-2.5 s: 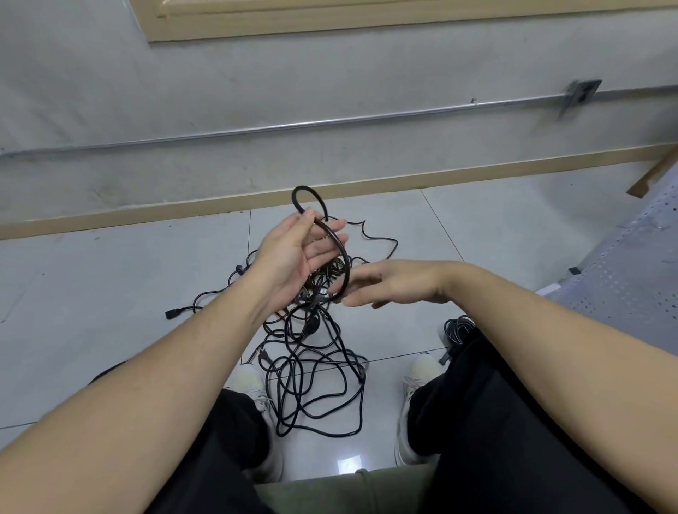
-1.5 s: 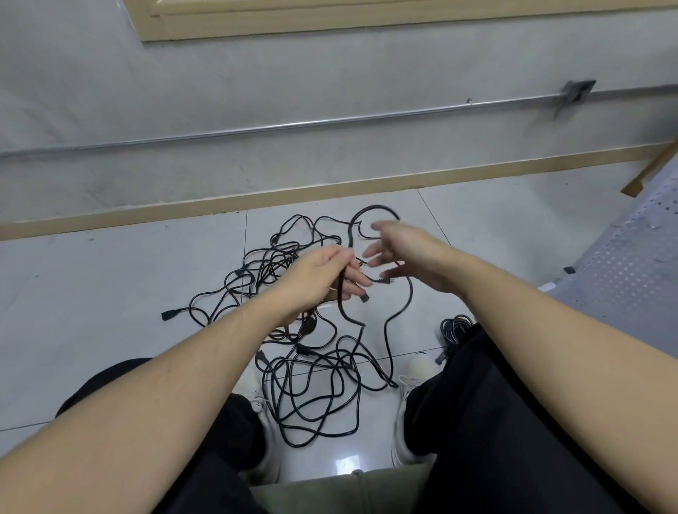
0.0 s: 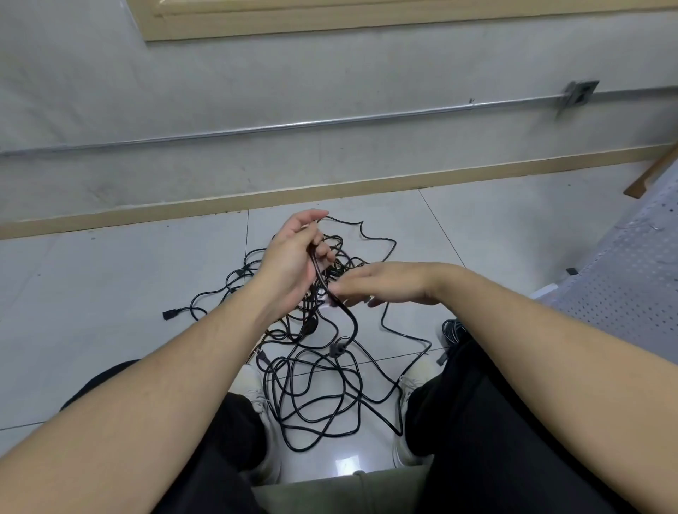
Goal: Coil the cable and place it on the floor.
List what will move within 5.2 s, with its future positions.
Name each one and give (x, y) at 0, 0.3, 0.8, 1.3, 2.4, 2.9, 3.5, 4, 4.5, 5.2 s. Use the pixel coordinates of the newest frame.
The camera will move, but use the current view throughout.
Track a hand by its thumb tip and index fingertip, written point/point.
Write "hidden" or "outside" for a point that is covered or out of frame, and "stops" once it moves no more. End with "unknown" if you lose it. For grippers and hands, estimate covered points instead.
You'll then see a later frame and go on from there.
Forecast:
thick black power cable: (331, 297) (329, 256) (335, 259) (350, 250) (374, 279) (327, 261) (301, 272) (339, 261) (347, 251) (364, 251)
left hand: (316, 229)/(326, 213) (297, 237)/(310, 228) (342, 253)/(336, 276) (356, 249)/(353, 267) (377, 296)/(397, 286) (338, 234)/(345, 210) (288, 254)/(308, 226) (363, 266)/(352, 267) (339, 259)/(335, 281) (365, 257)/(364, 281)
right hand: (328, 284)/(328, 302) (342, 259)/(361, 267) (349, 227)/(383, 238) (367, 200)/(388, 211) (386, 192)/(381, 214) (360, 290)/(335, 296) (360, 258)/(392, 259) (353, 251)/(386, 249) (372, 231)/(388, 243) (375, 200)/(389, 219)

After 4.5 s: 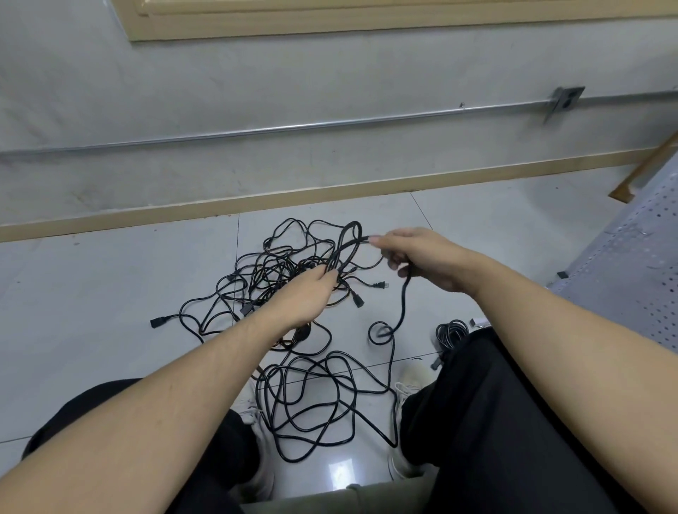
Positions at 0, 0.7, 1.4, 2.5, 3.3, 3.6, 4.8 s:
thick black power cable: (341, 260) (359, 260) (359, 261) (306, 241) (276, 228) (327, 246) (346, 252)
left hand: (333, 268)/(329, 291) (360, 266)/(360, 291) (375, 273)/(373, 284) (313, 218)/(326, 218) (300, 212)/(296, 229) (350, 248)/(331, 266) (357, 262)/(339, 279)
right hand: (367, 240)/(384, 252) (370, 208)/(384, 227) (377, 186)/(360, 200) (307, 325)/(310, 326) (332, 265)/(333, 268) (346, 251)/(392, 251) (373, 199)/(377, 216)

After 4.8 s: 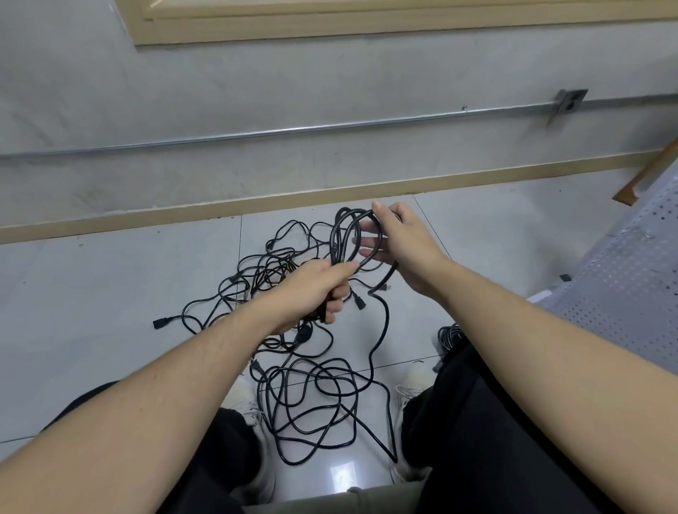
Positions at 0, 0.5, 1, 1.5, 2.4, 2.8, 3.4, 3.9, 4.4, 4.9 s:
thick black power cable: (347, 254) (361, 272) (365, 275) (365, 268) (252, 220) (331, 249) (322, 241) (346, 243) (358, 266) (365, 260)
left hand: (358, 264)/(340, 281) (372, 278)/(376, 290) (379, 280)/(374, 306) (374, 274)/(366, 285) (263, 218)/(265, 237) (332, 227)/(340, 253) (331, 243)/(327, 266) (354, 251)/(357, 269) (370, 270)/(387, 287) (376, 262)/(384, 284)
right hand: (374, 202)/(378, 218) (367, 217)/(369, 236) (359, 220)/(364, 229) (381, 196)/(369, 222) (321, 286)/(335, 296) (335, 250)/(371, 257) (354, 217)/(374, 229) (359, 199)/(383, 210) (357, 216)/(372, 232) (367, 197)/(374, 212)

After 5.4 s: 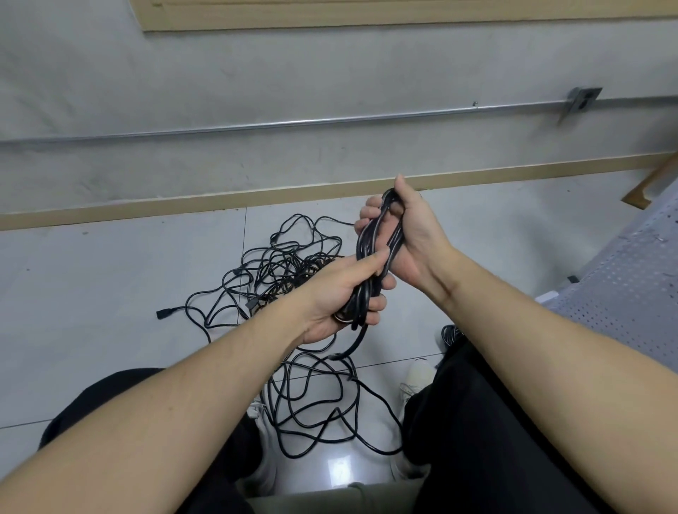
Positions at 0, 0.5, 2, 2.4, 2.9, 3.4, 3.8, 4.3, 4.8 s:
thick black power cable: (371, 256) (351, 239) (348, 256) (339, 246) (356, 251) (367, 258) (360, 258) (370, 251) (357, 258)
left hand: (390, 252)/(380, 273) (361, 238)/(359, 254) (353, 223)/(357, 278) (344, 244)/(333, 276) (369, 252)/(359, 285) (383, 254)/(370, 295) (375, 262)/(365, 283) (390, 261)/(392, 267) (383, 278)/(395, 251)
right hand: (398, 176)/(387, 203) (395, 194)/(353, 229) (356, 237)/(405, 241) (366, 227)/(404, 243) (374, 199)/(393, 213) (376, 195)/(381, 206) (370, 201)/(371, 207) (390, 180)/(395, 192) (380, 186)/(366, 199)

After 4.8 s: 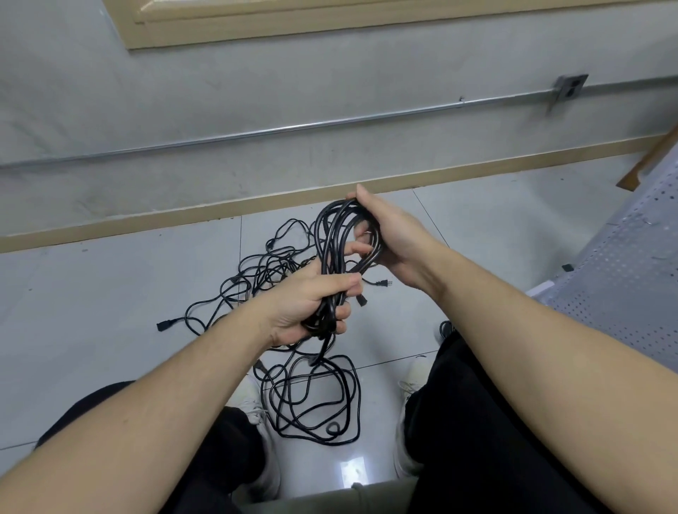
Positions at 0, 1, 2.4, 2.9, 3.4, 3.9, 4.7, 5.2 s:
thick black power cable: (339, 261) (219, 222) (311, 253) (326, 254) (346, 255) (334, 249) (196, 223) (306, 252)
left hand: (364, 279)/(374, 251) (246, 222)/(238, 216) (327, 243)/(316, 283) (359, 269)/(344, 282) (365, 286)/(345, 282) (367, 277)/(343, 271) (235, 233)/(231, 211) (326, 228)/(336, 268)
right hand: (358, 188)/(346, 202) (307, 292)/(324, 295) (345, 224)/(360, 237) (336, 207)/(348, 209) (358, 193)/(367, 199) (361, 189)/(340, 216) (322, 281)/(352, 288) (331, 229)/(364, 238)

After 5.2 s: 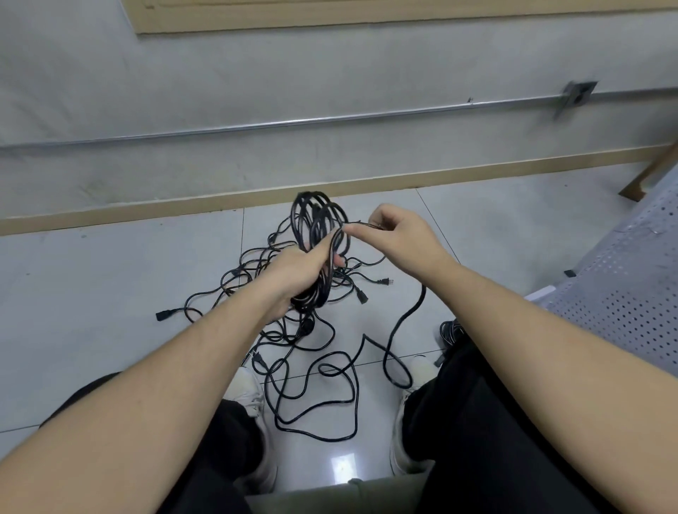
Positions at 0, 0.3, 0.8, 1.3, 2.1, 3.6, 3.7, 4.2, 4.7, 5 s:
thick black power cable: (317, 246) (335, 254) (343, 252) (350, 255) (310, 222) (260, 208) (280, 217) (334, 249) (336, 249) (348, 254)
left hand: (337, 223)/(345, 263) (366, 261)/(339, 286) (362, 263)/(335, 290) (366, 259)/(343, 288) (339, 218)/(335, 240) (290, 210)/(292, 236) (309, 218)/(312, 244) (359, 263)/(343, 285) (360, 265)/(352, 289) (369, 267)/(349, 290)
right hand: (343, 224)/(376, 235) (342, 236)/(384, 239) (355, 213)/(395, 216) (354, 207)/(372, 222) (363, 206)/(335, 255) (350, 240)/(354, 259) (357, 236)/(352, 256) (343, 234)/(381, 242) (344, 201)/(369, 189) (351, 207)/(366, 219)

